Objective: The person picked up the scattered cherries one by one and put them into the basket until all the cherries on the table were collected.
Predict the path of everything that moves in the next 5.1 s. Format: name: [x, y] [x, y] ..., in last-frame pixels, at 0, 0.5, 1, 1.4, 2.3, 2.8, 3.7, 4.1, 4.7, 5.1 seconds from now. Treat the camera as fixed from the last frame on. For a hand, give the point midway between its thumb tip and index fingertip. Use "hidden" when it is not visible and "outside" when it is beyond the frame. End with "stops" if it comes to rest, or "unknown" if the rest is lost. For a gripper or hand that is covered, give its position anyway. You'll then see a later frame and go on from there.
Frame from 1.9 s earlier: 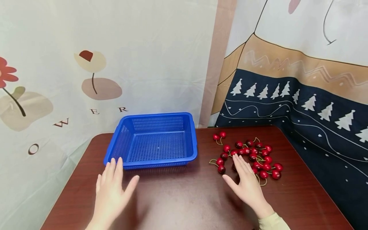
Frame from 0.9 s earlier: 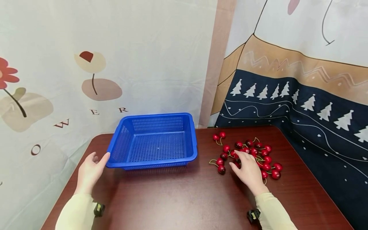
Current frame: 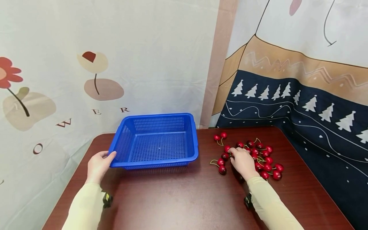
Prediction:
pair of red cherries: [229, 151] [229, 150] [227, 148] [215, 134] [184, 134] [178, 148] [177, 156] stops
right hand: [226, 156] [226, 157] [226, 148] [215, 134] [183, 133] [175, 146] [174, 153] [174, 153] [185, 140] [209, 138]

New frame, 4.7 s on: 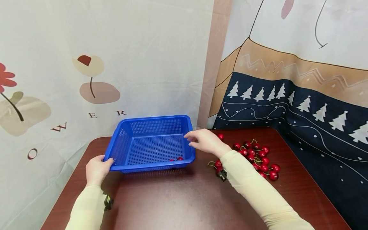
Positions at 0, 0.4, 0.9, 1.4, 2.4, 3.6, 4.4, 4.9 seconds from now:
right hand: [182, 142] [206, 140] [234, 145] [246, 155] [248, 161] [253, 161] [253, 163] [253, 160]

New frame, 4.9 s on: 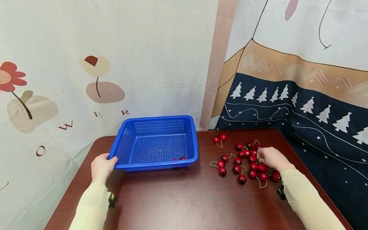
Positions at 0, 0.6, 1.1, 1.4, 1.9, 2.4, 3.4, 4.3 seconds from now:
pair of red cherries: [259, 167] [255, 161] [235, 146] [224, 139] [207, 133] [190, 134] [182, 145] [182, 153]
right hand: [256, 160] [247, 156] [232, 141] [221, 133] [204, 128] [186, 128] [175, 140] [176, 150]

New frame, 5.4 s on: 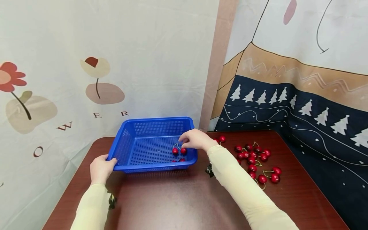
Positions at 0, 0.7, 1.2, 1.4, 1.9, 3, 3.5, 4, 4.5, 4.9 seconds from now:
pair of red cherries: [221, 170] [221, 170] [221, 170] [221, 170] [221, 170] [221, 171] [222, 172] [219, 168] [213, 157] [207, 147]
right hand: [175, 145] [197, 142] [203, 155] [203, 160] [203, 166] [206, 167] [207, 165] [207, 162] [204, 152] [198, 141]

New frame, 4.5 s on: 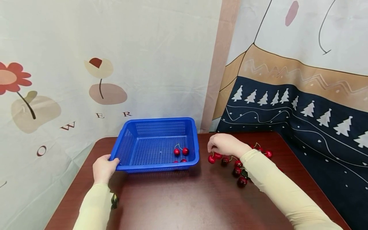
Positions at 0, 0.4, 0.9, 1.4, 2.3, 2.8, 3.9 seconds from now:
pair of red cherries: [214, 158] [209, 147] [194, 142] [180, 147] [179, 157] stops
right hand: [206, 152] [199, 141] [186, 135] [176, 140] [175, 152] [174, 154] [201, 149]

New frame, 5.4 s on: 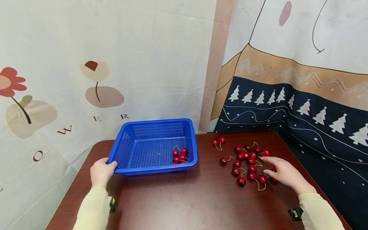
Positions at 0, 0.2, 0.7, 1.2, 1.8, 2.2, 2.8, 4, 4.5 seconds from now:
pair of red cherries: [275, 177] [275, 177] [275, 177] [275, 177] [275, 178] [276, 178] [270, 171] [226, 142] [206, 136]
right hand: [258, 166] [260, 168] [260, 172] [259, 172] [260, 171] [264, 172] [266, 167] [224, 135] [204, 131]

